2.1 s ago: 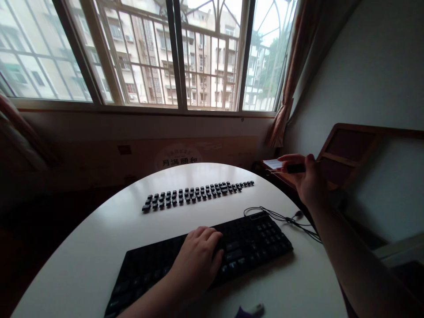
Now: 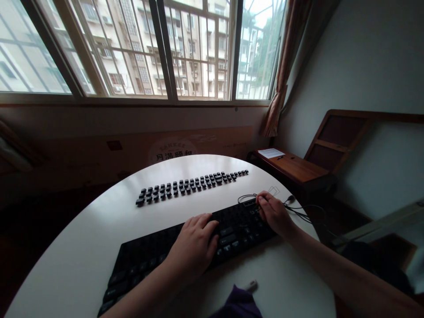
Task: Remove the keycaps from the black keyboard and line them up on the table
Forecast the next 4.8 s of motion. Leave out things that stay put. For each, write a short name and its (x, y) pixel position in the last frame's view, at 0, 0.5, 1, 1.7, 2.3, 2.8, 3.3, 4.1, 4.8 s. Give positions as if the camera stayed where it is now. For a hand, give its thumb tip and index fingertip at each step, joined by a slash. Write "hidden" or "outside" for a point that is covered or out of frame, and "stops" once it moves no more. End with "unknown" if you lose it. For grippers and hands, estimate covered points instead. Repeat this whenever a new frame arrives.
wire keycap puller with black handle: (266, 200) (269, 206) (228, 221) (220, 230) (220, 224) (223, 216) (218, 228) hidden hidden
small black keycap: hidden (250, 206) (204, 206) (205, 210) (202, 211) (202, 213) (225, 195) (243, 179) (241, 177)
left hand: (215, 236)/(219, 225) (215, 236)/(219, 224) (206, 217)/(205, 226) (204, 216)/(202, 230) (204, 215)/(199, 229) (204, 215)/(203, 229) (209, 217)/(209, 229) (208, 227)/(210, 229) (209, 228)/(211, 230)
right hand: (259, 197)/(257, 205) (261, 205)/(260, 209) (221, 224)/(221, 228) (214, 236)/(223, 237) (218, 230)/(218, 232) (218, 207)/(209, 206) (209, 221)/(202, 220) (245, 182)/(241, 179) (244, 180)/(238, 177)

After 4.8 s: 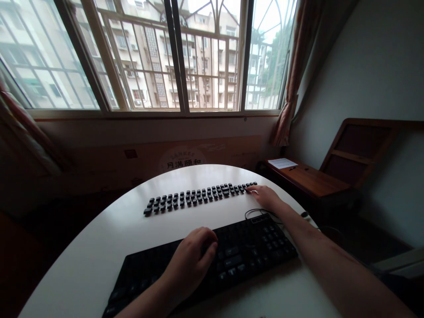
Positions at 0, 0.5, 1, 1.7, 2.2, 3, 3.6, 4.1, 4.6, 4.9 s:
wire keycap puller with black handle: hidden hidden hidden (274, 202) (286, 210) (277, 212) (278, 216) (287, 218) (255, 268) (250, 278)
small black keycap: hidden hidden hidden hidden hidden hidden hidden (268, 217) (234, 249) (229, 252)
left hand: (214, 246)/(216, 248) (213, 245)/(216, 247) (214, 246)/(217, 248) (217, 256)/(225, 252) (219, 253)/(223, 239) (220, 254)/(224, 239) (221, 254)/(224, 238) (220, 255)/(224, 240) (232, 260)/(227, 261) (227, 259)/(223, 267)
right hand: (252, 192)/(247, 189) (254, 193)/(246, 189) (257, 183)/(249, 180) (270, 198)/(266, 202) (284, 202)/(281, 214) (273, 204)/(272, 217) (273, 209)/(273, 223) (281, 207)/(280, 218) (260, 285)/(257, 292) (256, 296)/(257, 302)

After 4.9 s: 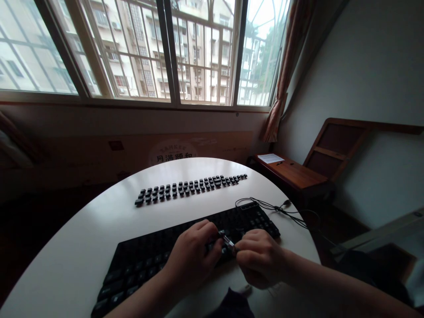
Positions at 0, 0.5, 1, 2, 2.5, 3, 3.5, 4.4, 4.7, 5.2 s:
wire keycap puller with black handle: (239, 254) (250, 240) hidden hidden hidden hidden hidden (272, 157) (274, 192) (272, 198)
small black keycap: (221, 234) (213, 235) (215, 233) (244, 181) (242, 180) stops
left hand: (219, 240)/(215, 247) (214, 238)/(209, 244) (221, 241)/(216, 248) (212, 233)/(216, 231) (212, 233)/(216, 230) (212, 234)/(216, 231) (212, 235)/(216, 231) (213, 237)/(218, 239) (215, 241)/(223, 237) (217, 243)/(224, 231)
right hand: (244, 267)/(245, 272) (247, 242)/(242, 240) (224, 244)/(218, 236) (246, 183)/(242, 180) (243, 183)/(240, 180) (244, 183)/(241, 181) (243, 181)/(240, 180) (273, 146)/(257, 152) (268, 191)/(263, 192) (267, 194)/(264, 203)

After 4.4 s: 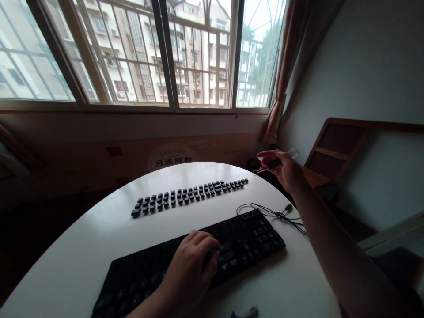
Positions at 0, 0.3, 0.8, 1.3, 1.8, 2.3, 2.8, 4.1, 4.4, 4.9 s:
wire keycap puller with black handle: (274, 163) (279, 201) (276, 206) (268, 208) (272, 211) (283, 215) (244, 273) hidden hidden hidden
small black keycap: hidden hidden hidden hidden hidden (264, 214) (217, 243) (216, 240) (216, 244) (251, 167)
left hand: (214, 253)/(220, 255) (216, 257)/(225, 251) (219, 258)/(226, 244) (219, 258)/(226, 246) (220, 259)/(227, 246) (220, 259)/(227, 247) (218, 253)/(221, 236) (217, 250)/(222, 249) (218, 254)/(222, 255) (215, 252)/(218, 238)
right hand: (275, 152)/(258, 158) (272, 201)/(266, 200) (270, 202)/(267, 212) (263, 203)/(264, 213) (266, 210)/(265, 218) (279, 209)/(275, 216) (234, 273)/(235, 278) (227, 246)/(214, 240) (222, 256)/(214, 249) (251, 170)/(250, 167)

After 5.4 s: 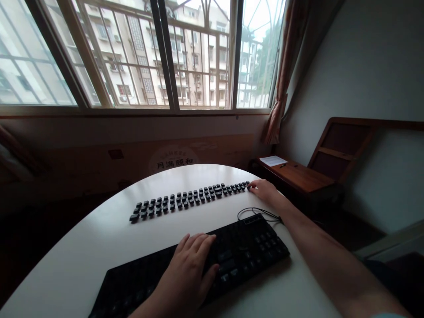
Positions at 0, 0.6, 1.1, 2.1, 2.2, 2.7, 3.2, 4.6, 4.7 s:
wire keycap puller with black handle: hidden hidden hidden (283, 206) (284, 208) (289, 214) (287, 216) (283, 222) (285, 222)
left hand: (213, 264)/(218, 239) (213, 264)/(217, 239) (214, 264)/(218, 239) (214, 263)/(217, 238) (214, 263)/(218, 239) (214, 263)/(217, 238) (215, 262)/(218, 239) (216, 263)/(221, 249) (216, 263)/(222, 249)
right hand: (251, 190)/(248, 187) (250, 188)/(248, 187) (249, 187)/(247, 186) (270, 209)/(265, 208) (272, 211)/(267, 206) (278, 213)/(283, 223) (276, 212)/(282, 224) (274, 218)/(280, 229) (275, 218)/(281, 228)

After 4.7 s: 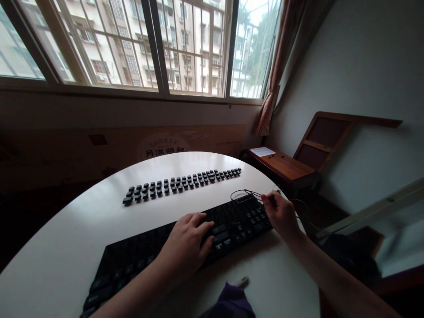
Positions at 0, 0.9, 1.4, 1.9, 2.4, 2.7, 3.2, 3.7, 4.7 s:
wire keycap puller with black handle: (272, 200) (245, 239) (247, 217) (235, 226) (250, 195) hidden hidden hidden hidden
long black keycap: (249, 193) (214, 220) (205, 218) (211, 218) (227, 187) (254, 157) (246, 172) (244, 172) (243, 176)
left hand: (210, 236)/(215, 225) (212, 233)/(213, 215) (203, 225)/(206, 219) (208, 224)/(212, 216) (205, 227)/(207, 206) (206, 233)/(208, 215) stops
right hand: (263, 196)/(267, 206) (236, 242)/(233, 245) (238, 217)/(239, 222) (226, 228)/(217, 224) (233, 190)/(231, 189) (254, 160)/(252, 159) (247, 174)/(247, 174) (244, 176)/(243, 173) (256, 155)/(255, 156)

